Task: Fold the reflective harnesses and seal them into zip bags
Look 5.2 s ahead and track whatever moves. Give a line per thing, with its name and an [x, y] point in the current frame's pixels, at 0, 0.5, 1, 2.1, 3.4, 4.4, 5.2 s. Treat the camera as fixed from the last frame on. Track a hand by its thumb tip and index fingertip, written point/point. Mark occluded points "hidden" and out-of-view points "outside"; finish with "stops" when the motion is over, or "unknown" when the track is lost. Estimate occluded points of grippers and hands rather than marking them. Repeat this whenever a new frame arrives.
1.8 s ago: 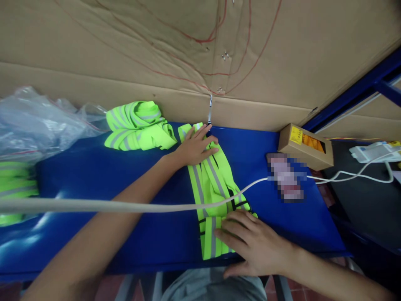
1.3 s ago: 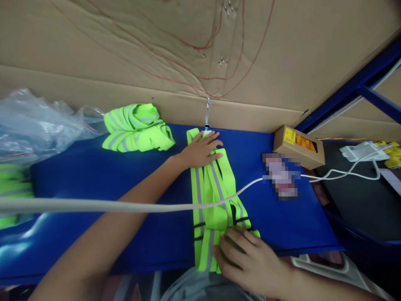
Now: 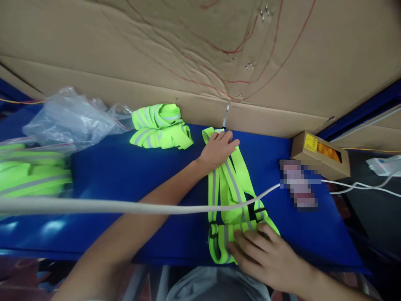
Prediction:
neon green reflective harness: [232, 199] [230, 197] [230, 199] [231, 201] [233, 206] [231, 208] [225, 204]
left hand: [234, 149]/[233, 147] [231, 288]/[241, 227] [198, 278]/[222, 260] [217, 273]/[222, 244] [225, 277]/[232, 271] [228, 285]/[240, 266] [231, 249]/[229, 231]
right hand: [240, 258]/[229, 249] [242, 252]/[231, 245] [243, 251]/[231, 245] [243, 255]/[231, 251] [274, 228]/[260, 216] [278, 258]/[265, 235] [253, 234]/[251, 226]

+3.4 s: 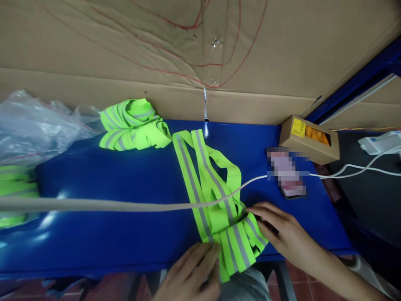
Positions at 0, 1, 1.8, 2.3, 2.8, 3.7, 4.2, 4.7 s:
neon green reflective harness: [218, 202] [217, 204] [208, 201] [202, 201] [204, 203] [192, 203] [193, 201] [197, 203]
left hand: [208, 277]/[218, 268] [211, 285]/[226, 262] [213, 248]/[211, 230] [198, 232]/[200, 225] [220, 253]/[219, 234] [233, 279]/[246, 246] [235, 280]/[250, 245] [237, 288]/[253, 256]
right hand: [260, 221]/[245, 210] [264, 251]/[250, 229] [238, 230]/[236, 221] [236, 221]/[228, 217] [240, 239]/[228, 220] [212, 218]/[221, 206] [219, 189]/[228, 196] [212, 208]/[215, 189]

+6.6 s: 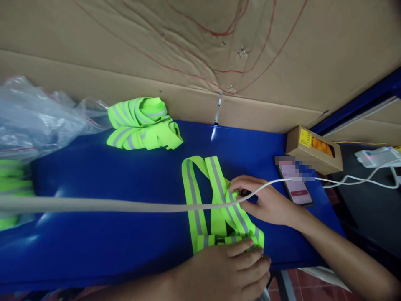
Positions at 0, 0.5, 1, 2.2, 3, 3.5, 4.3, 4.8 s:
neon green reflective harness: [218, 211] [221, 210] [219, 210] [211, 210] [208, 208] [206, 214] [206, 214] [201, 222]
left hand: [255, 293]/[270, 277] [255, 290]/[270, 274] [256, 293]/[271, 276] [253, 300]/[267, 266] [254, 294]/[266, 275] outside/[270, 266] outside/[267, 233] [224, 212]/[239, 205]
right hand: [239, 199]/[230, 196] [239, 192]/[237, 178] [234, 181]/[235, 178] [211, 198]/[205, 169] [254, 232]/[234, 224] [267, 269]/[259, 224] [229, 273]/[225, 250] [233, 269]/[214, 270]

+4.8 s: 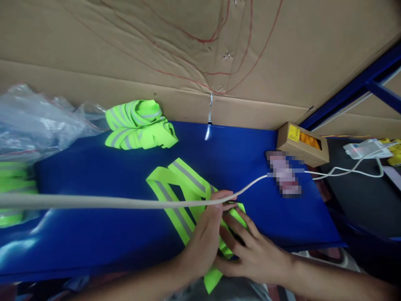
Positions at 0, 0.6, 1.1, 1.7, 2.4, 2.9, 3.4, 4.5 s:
neon green reflective harness: [195, 214] [212, 230] [209, 220] [208, 216] [217, 215] [212, 214] [213, 227] [216, 230]
left hand: [215, 202]/[231, 197] [224, 211]/[237, 195] [230, 201]/[244, 192] [201, 197]/[215, 198] [210, 253]/[219, 225] [215, 260]/[219, 233] unknown
right hand: [227, 256]/[208, 257] [227, 258]/[214, 256] [211, 251]/[214, 238] [203, 234]/[204, 230] [250, 249]/[236, 241] [235, 253]/[222, 233] [231, 253]/[221, 237] [217, 263]/[212, 227]

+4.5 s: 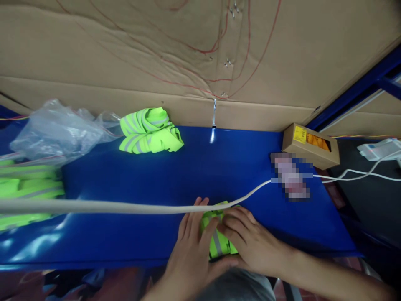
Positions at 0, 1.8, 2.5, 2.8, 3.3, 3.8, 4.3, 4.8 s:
neon green reflective harness: [219, 232] [223, 234] [224, 199] [233, 203] [237, 186] [232, 191] [233, 184] [233, 180]
clear plastic zip bag: hidden hidden [99, 103] [187, 169] [184, 163] [198, 168] [202, 165] [207, 158]
left hand: [236, 259]/[218, 219] [176, 228]/[185, 203] [119, 137]/[115, 144] [207, 187]/[200, 194] [201, 187]/[202, 189] [211, 189]/[208, 193] [211, 194]/[214, 197] [218, 192]/[220, 195]
right hand: [220, 265]/[216, 228] [222, 257]/[210, 229] [222, 217]/[215, 194] [229, 219]/[223, 195] [232, 200]/[228, 179] [230, 207]/[225, 185] [231, 194]/[230, 177] [232, 189]/[233, 175]

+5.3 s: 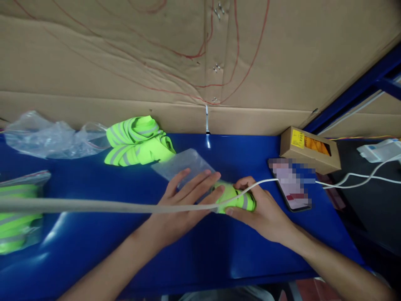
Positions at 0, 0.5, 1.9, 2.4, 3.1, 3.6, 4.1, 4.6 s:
neon green reflective harness: [233, 198] [241, 228] [234, 222] [226, 221] [221, 214] [215, 213] [199, 210] [199, 217]
clear plastic zip bag: [187, 171] [187, 214] [185, 219] [192, 216] [193, 211] [192, 211] [197, 206] [201, 213]
left hand: [208, 205]/[222, 194] [224, 249]/[233, 206] [224, 232]/[219, 200] [225, 239]/[226, 200] [224, 237]/[225, 193] [229, 237]/[223, 190] [233, 220]/[227, 183] [236, 221]/[232, 190]
right hand: [227, 210]/[235, 193] [228, 225]/[230, 219] [229, 220]/[232, 199] [223, 223]/[231, 193] [219, 224]/[225, 190] [221, 220]/[225, 201] [236, 209]/[220, 209] [237, 225]/[213, 207]

